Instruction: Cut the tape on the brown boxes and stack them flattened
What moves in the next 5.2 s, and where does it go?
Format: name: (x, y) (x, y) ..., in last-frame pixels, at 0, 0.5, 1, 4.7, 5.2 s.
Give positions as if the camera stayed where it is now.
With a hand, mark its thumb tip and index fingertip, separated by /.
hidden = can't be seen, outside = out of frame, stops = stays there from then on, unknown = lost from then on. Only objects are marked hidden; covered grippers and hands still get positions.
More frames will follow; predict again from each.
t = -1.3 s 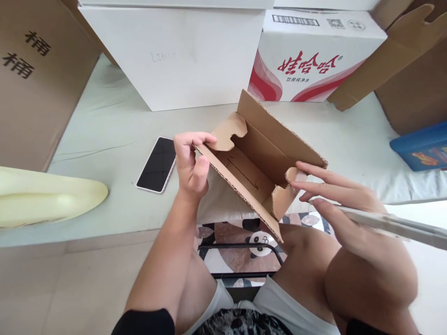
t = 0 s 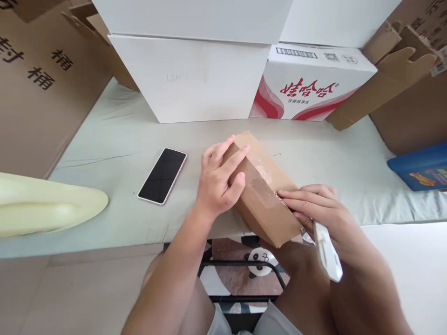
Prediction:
small brown cardboard box: (264, 189) (258, 185) (252, 145) (261, 192) (261, 192)
white utility knife: (326, 249) (360, 202) (344, 226) hidden hidden
left hand: (240, 172)/(248, 150) (222, 170)/(233, 153) unknown
right hand: (292, 212)/(279, 205) (316, 190)/(310, 174) (296, 211)/(288, 177) unknown

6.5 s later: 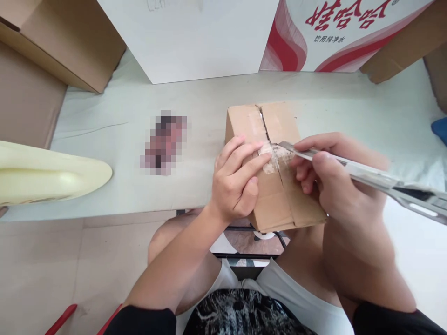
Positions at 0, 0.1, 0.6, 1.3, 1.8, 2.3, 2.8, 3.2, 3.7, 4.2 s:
small brown cardboard box: (272, 166) (271, 166) (273, 165) (272, 167) (267, 165) (267, 166) (267, 164) (249, 122) (253, 125) (249, 121)
white utility knife: (370, 179) (366, 184) (354, 183) (359, 188) (360, 192) (396, 195) (417, 190) (341, 152) (332, 152) (313, 158)
left hand: (253, 179)/(276, 156) (253, 180)/(275, 157) (253, 179)/(273, 157) (253, 179)/(272, 158) (252, 179)/(270, 158) (251, 179)/(269, 159) (242, 179)/(261, 159) (223, 153)/(222, 128) (223, 147)/(216, 129) (215, 142)/(211, 130)
right hand: (306, 152)/(293, 151) (300, 156)/(288, 151) (288, 158)/(287, 154) (290, 162)/(286, 160) (295, 168)/(288, 171) (301, 178)/(295, 185) (374, 179)/(371, 180) (318, 133)/(316, 135) (308, 134)/(308, 141) (292, 159)/(298, 147)

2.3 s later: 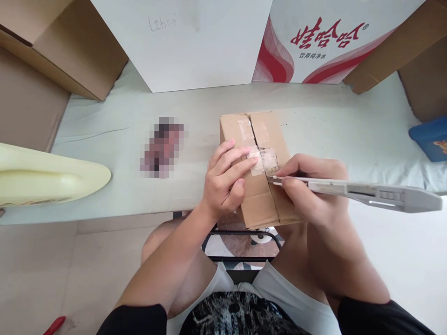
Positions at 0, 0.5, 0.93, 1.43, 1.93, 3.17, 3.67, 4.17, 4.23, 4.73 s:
small brown cardboard box: (260, 169) (261, 168) (243, 128) (247, 130) (243, 127) (255, 131) (249, 149) (247, 156) (247, 157) (240, 162)
white utility knife: (360, 191) (372, 185) (324, 156) (317, 155) (299, 161) hidden (336, 160) (329, 157) (327, 155) (289, 161)
left hand: (241, 180)/(257, 161) (233, 180)/(251, 161) (216, 157)/(216, 134) (216, 151)/(211, 134) (209, 147)/(206, 135) (222, 152)/(198, 130) (204, 143)/(191, 131) (198, 145)/(191, 152) (197, 144)/(190, 148) (205, 145)/(208, 141)
right hand: (284, 178)/(280, 185) (342, 177)/(338, 178) (303, 138)/(302, 140) (295, 140)/(296, 145) (280, 162)/(287, 151) unknown

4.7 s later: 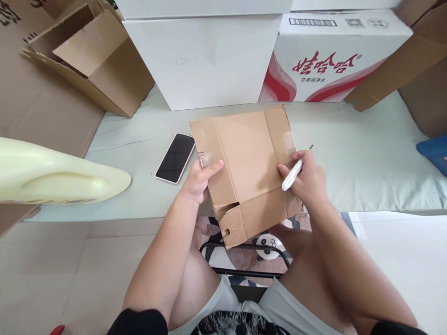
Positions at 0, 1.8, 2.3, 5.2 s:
small brown cardboard box: (98, 63) (98, 63) (98, 63) (269, 170)
white utility knife: (295, 171) hidden (238, 82) hidden
left hand: (218, 155)/(220, 152) (234, 149)/(236, 159) (198, 162)/(204, 170) (194, 135)/(194, 155)

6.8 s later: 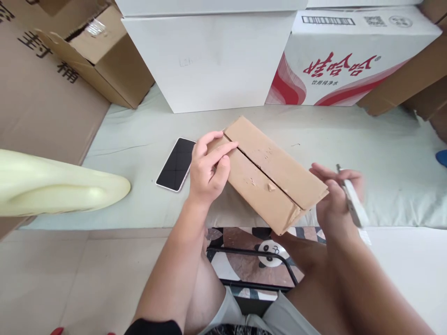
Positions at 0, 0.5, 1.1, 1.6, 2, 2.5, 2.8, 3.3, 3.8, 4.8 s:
small brown cardboard box: (269, 175) (294, 126) (282, 180) (291, 189) (285, 188) stops
white utility knife: (353, 199) (361, 226) (344, 218) (397, 211) (363, 219) (350, 215) (358, 224) (357, 224) (363, 235) (403, 247)
left hand: (225, 155)/(235, 146) (207, 166)/(221, 146) (240, 165)/(240, 144) (271, 205)/(284, 182) (271, 205)/(284, 181) (271, 204)/(284, 182) (270, 204)/(286, 181) (269, 205)/(284, 181) stops
right hand: (324, 180)/(336, 180) (323, 195)/(335, 185) (302, 197)/(317, 194) (381, 189)/(345, 178) (306, 185)/(300, 180) (301, 183)/(294, 177) (308, 188)/(299, 186) (306, 189)/(296, 188) (311, 194)/(302, 193) (317, 206)/(311, 215)

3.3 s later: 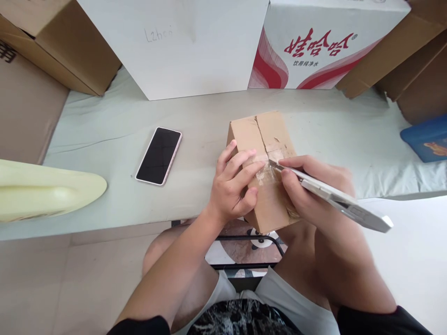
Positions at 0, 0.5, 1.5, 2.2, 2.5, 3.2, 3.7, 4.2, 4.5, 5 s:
small brown cardboard box: (267, 171) (266, 171) (267, 172) (241, 132) (235, 136) (241, 139) (242, 138) (249, 132) (250, 132) (242, 178)
white utility knife: (332, 197) (336, 206) (369, 213) (324, 171) (328, 168) (310, 169) (313, 169) (316, 166) (326, 167) (334, 169)
left hand: (252, 189)/(266, 165) (253, 189)/(265, 166) (253, 187)/(264, 166) (213, 156)/(209, 133) (200, 154)/(210, 144) (176, 149)/(210, 140) (209, 168)/(195, 133) (213, 158)/(209, 144) (227, 167)/(213, 160) (204, 155)/(193, 152)
right hand: (287, 170)/(278, 170) (291, 174)/(283, 175) (296, 185)/(292, 194) (303, 150)/(303, 152) (306, 145)/(303, 154) (282, 171)/(297, 159) (288, 161)/(306, 158) (291, 159)/(310, 155) (310, 151)/(307, 154) (311, 153)/(316, 157)

